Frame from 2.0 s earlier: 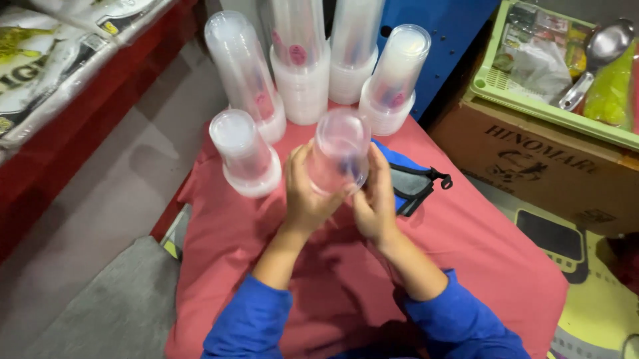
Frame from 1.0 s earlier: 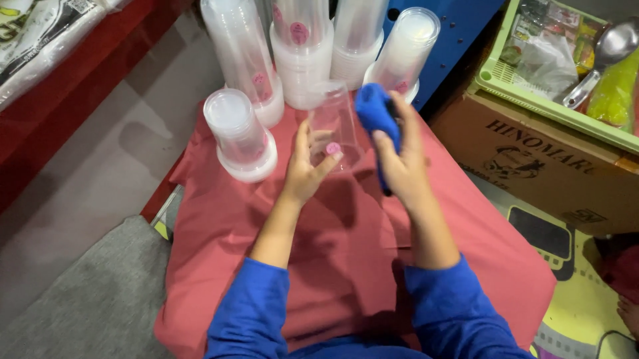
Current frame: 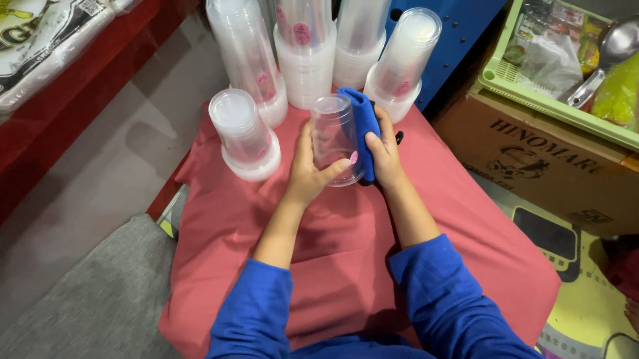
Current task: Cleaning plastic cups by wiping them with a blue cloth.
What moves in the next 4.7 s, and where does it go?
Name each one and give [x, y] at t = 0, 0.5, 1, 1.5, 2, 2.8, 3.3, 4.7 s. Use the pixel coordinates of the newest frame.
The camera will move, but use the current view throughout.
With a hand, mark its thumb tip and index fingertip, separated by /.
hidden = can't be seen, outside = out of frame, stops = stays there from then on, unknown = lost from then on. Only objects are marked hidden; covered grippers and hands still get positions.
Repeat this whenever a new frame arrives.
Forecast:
left hand: [352, 163]/[314, 114] [330, 151]/[315, 115] [328, 149]/[312, 117] [342, 156]/[321, 120] [323, 150]/[320, 121] [329, 153]/[322, 119] [332, 154]/[329, 132] [338, 155]/[319, 131]
right hand: [369, 133]/[368, 104] [366, 135]/[364, 105] [369, 134]/[367, 105] [365, 132]/[362, 101] [370, 132]/[366, 104] [371, 131]/[366, 104] [369, 132]/[365, 104] [352, 138]/[357, 102]

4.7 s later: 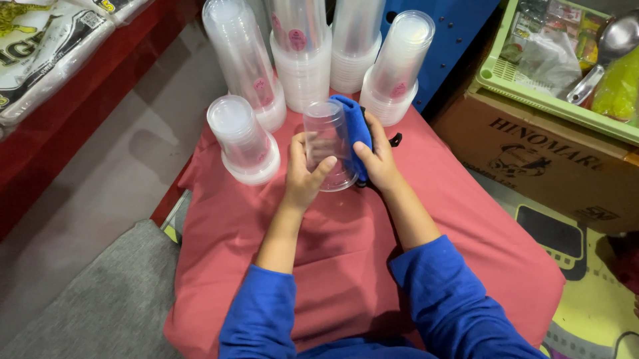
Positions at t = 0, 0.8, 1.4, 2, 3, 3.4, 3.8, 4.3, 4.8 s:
left hand: [335, 156]/[317, 133] [340, 163]/[316, 126] [346, 165]/[314, 121] [349, 161]/[302, 114] [347, 160]/[306, 116] [329, 156]/[308, 120] [345, 164]/[309, 121] [335, 160]/[313, 122] [341, 160]/[300, 119]
right hand: [348, 139]/[352, 104] [369, 129]/[364, 103] [365, 131]/[359, 105] stops

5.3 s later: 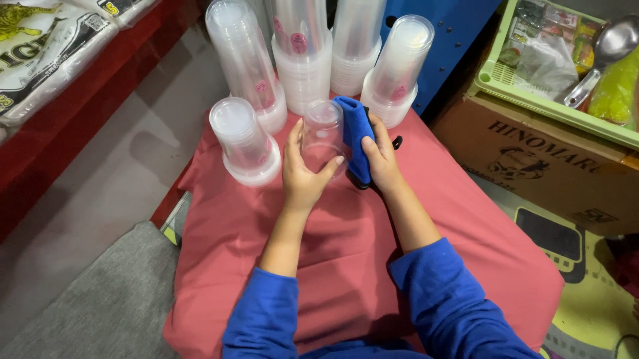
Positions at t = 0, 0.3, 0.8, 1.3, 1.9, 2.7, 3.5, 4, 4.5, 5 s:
clear plastic cup with pink sticker: [323, 139] [324, 140] [327, 139] [321, 156] [327, 139] [322, 141] [320, 148] [326, 144] [331, 156] [336, 159]
blue cloth with black trim: [356, 139] [356, 138] [355, 137] [320, 121] [351, 138] [348, 135] [378, 132] [352, 134] [355, 141] [361, 135]
left hand: [343, 158]/[298, 119] [343, 162]/[304, 122] [343, 165]/[309, 125] [348, 161]/[319, 136] [339, 164]/[309, 125] [336, 162]/[308, 127] [337, 151]/[304, 131] [322, 150]/[307, 121] [354, 168]/[320, 126] [344, 165]/[324, 129]
right hand: [365, 134]/[359, 110] [365, 134]/[359, 110] [360, 143]/[365, 113] [317, 147]/[312, 115] [340, 125]/[349, 91] [335, 151]/[356, 103] [379, 152]/[405, 125] [351, 146]/[365, 108] [358, 156]/[366, 114] [369, 137]/[366, 106]

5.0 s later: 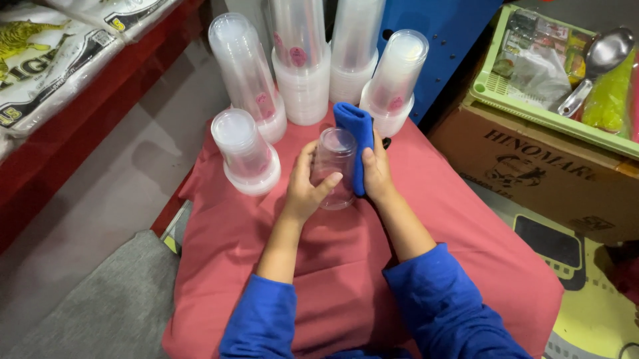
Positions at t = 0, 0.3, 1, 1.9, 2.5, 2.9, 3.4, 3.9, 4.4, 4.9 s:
clear plastic cup with pink sticker: [334, 168] [332, 167] [321, 162] [330, 161] [334, 164] [329, 164] [323, 157] [327, 164] [331, 165] [322, 147]
blue cloth with black trim: [358, 145] [354, 144] [371, 135] [356, 143] [361, 140] [354, 145] [348, 145] [352, 145] [360, 139] [347, 144]
left hand: [342, 174]/[322, 138] [344, 171]/[329, 143] [322, 164]/[307, 137] [342, 173]/[318, 139] [326, 158]/[323, 133] [320, 158]/[319, 135] [324, 161]/[305, 133] [345, 170]/[326, 142] [333, 165]/[319, 137] [330, 155]/[307, 128]
right hand: [367, 146]/[363, 116] [356, 156]/[363, 114] [372, 152]/[401, 118] [354, 155]/[366, 118] [363, 147]/[374, 119] [351, 156]/[364, 118] [343, 165]/[359, 128] [353, 157]/[361, 123] [361, 150]/[376, 120] [346, 158]/[360, 126]

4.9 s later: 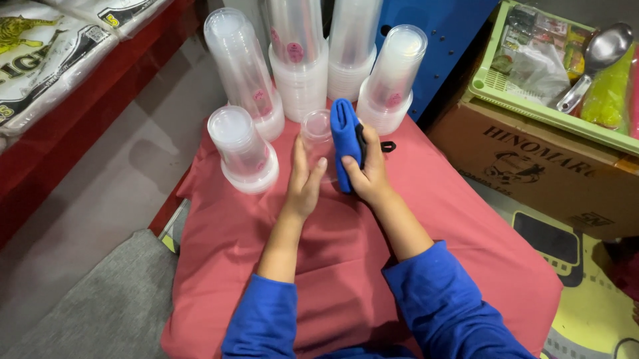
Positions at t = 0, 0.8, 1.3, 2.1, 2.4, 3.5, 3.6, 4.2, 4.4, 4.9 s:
clear plastic cup with pink sticker: [319, 146] [327, 158] [322, 156] [326, 159] [326, 159] [321, 156] [323, 157] [316, 152] [316, 155] [320, 158]
blue cloth with black trim: [345, 142] [351, 143] [347, 144] [351, 143] [352, 143] [346, 145] [347, 143] [350, 137] [380, 129] [343, 143]
left hand: [328, 153]/[305, 126] [343, 170]/[314, 139] [336, 164]/[294, 128] [336, 168]/[308, 134] [326, 162]/[308, 135] [343, 170]/[304, 141] [340, 164]/[308, 137] [319, 156]/[296, 134] [325, 159]/[299, 134] [335, 162]/[308, 136]
right hand: [345, 157]/[359, 124] [353, 150]/[361, 118] [349, 152]/[357, 121] [352, 150]/[361, 119] [355, 150]/[362, 119] [351, 157]/[359, 124] [353, 151]/[358, 119] [348, 152]/[368, 118] [383, 144]/[409, 120] [344, 150]/[352, 117]

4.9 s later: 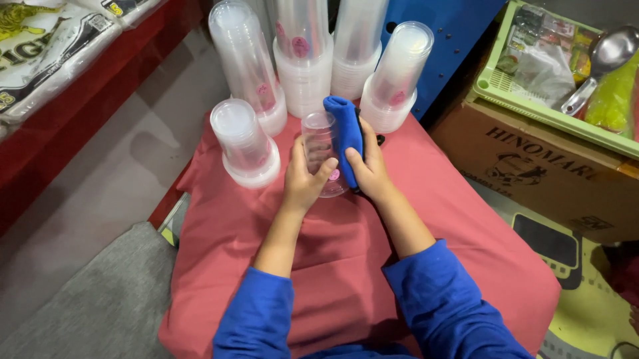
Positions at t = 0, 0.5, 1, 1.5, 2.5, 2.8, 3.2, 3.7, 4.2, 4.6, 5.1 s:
clear plastic cup with pink sticker: [323, 154] [324, 153] [318, 152] [329, 151] [326, 153] [323, 151] [333, 157] [332, 159] [331, 154] [337, 158] [322, 151]
blue cloth with black trim: [346, 139] [349, 137] [343, 138] [356, 134] [351, 140] [350, 139] [358, 136] [356, 138] [355, 138] [362, 134] [350, 140]
left hand: [338, 158]/[311, 131] [330, 155]/[315, 132] [327, 154]/[306, 133] [350, 168]/[310, 133] [337, 160]/[311, 132] [332, 158]/[306, 134] [344, 170]/[325, 135] [339, 168]/[324, 134] [339, 164]/[318, 129] [348, 181]/[325, 133] [325, 156]/[307, 129]
right hand: [347, 146]/[356, 113] [343, 156]/[361, 115] [336, 158]/[356, 117] [355, 144]/[371, 112] [353, 147]/[362, 116] [352, 147]/[362, 115] [362, 143]/[368, 117] [359, 143]/[365, 116] [357, 144]/[365, 117] [364, 138]/[367, 113] [347, 151]/[362, 118]

